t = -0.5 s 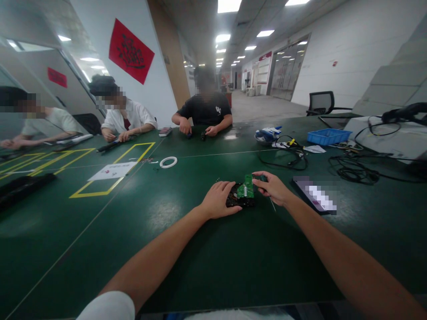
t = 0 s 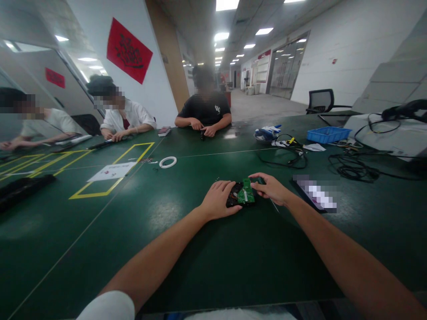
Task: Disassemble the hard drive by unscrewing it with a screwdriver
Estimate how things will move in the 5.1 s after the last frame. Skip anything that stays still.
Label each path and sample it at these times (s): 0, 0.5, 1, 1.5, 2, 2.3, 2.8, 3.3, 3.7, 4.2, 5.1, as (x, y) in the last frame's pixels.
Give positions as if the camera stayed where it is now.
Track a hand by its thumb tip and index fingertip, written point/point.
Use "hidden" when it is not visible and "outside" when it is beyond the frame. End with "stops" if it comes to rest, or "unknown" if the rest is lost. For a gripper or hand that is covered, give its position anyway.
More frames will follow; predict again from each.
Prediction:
left hand: (240, 208)/(238, 183) (259, 233)/(264, 223) (251, 221)/(253, 202) (251, 220)/(252, 202) (250, 219)/(250, 201) (251, 215)/(252, 203) (214, 179)/(214, 176) (219, 178)/(219, 178) (218, 178)/(218, 179) (213, 176)/(215, 175) (216, 176)/(217, 177)
right hand: (251, 185)/(249, 178) (249, 186)/(248, 179) (248, 188)/(247, 179) (248, 189)/(248, 179) (248, 189)/(247, 181) (246, 189)/(246, 180) (244, 191)/(244, 183) (244, 192)/(244, 183) (244, 192)/(245, 184) (246, 187)/(248, 180) (247, 186)/(249, 182)

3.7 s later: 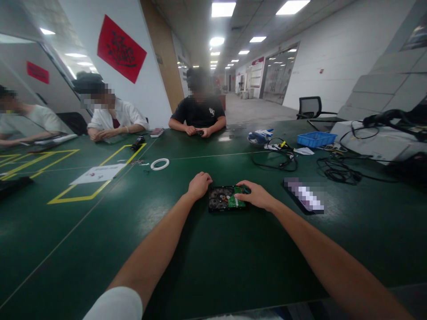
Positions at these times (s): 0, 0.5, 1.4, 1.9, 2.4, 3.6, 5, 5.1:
left hand: (210, 180)/(210, 182) (205, 178)/(207, 178) (208, 179)/(210, 180) (210, 183)/(210, 180) (206, 178)/(209, 179) (204, 177)/(204, 177) (238, 182)/(235, 182) (238, 184)/(235, 183)
right hand: (236, 195)/(237, 186) (238, 190)/(240, 183) (239, 189)/(241, 184) (240, 189)/(241, 185) (239, 189)/(241, 185) (241, 185)/(242, 187) (236, 187)/(237, 185) (236, 188)/(237, 186)

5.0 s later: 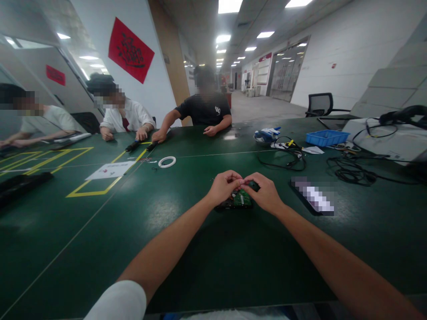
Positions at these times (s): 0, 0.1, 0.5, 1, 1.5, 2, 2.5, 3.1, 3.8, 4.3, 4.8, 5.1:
screwdriver with dark green handle: (254, 186) (254, 186) (254, 188) (258, 183) (258, 185) (259, 185) (258, 185) (260, 188) (264, 169) (262, 170) (259, 173) (258, 174)
left hand: (244, 180)/(242, 180) (244, 182)/(241, 181) (243, 182)/(241, 183) (238, 211)/(242, 185) (235, 215)/(246, 195) stops
right hand: (243, 185)/(244, 183) (242, 186)/(243, 185) (242, 187)/(242, 187) (252, 183)/(251, 185) (251, 186)/(251, 188) (252, 189)/(252, 191) (250, 190)/(250, 191) (250, 192)/(251, 187) (259, 168)/(263, 162) (257, 171)/(259, 164) (253, 175)/(256, 163) (253, 177)/(253, 162)

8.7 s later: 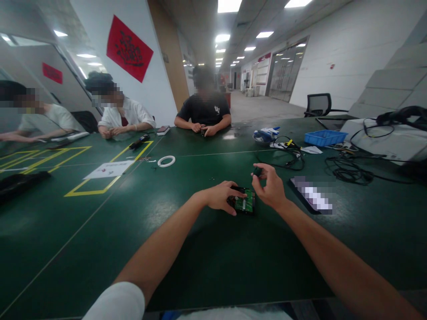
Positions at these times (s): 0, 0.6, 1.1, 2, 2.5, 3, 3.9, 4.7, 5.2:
black hard drive: (238, 200) (238, 199) (238, 199) (244, 197) (245, 194) (242, 194) (241, 197) stops
left hand: (235, 215)/(246, 195) (235, 215)/(246, 195) (235, 215)/(246, 195) (240, 210)/(251, 193) (241, 208)/(252, 190) (239, 209)/(249, 191) stops

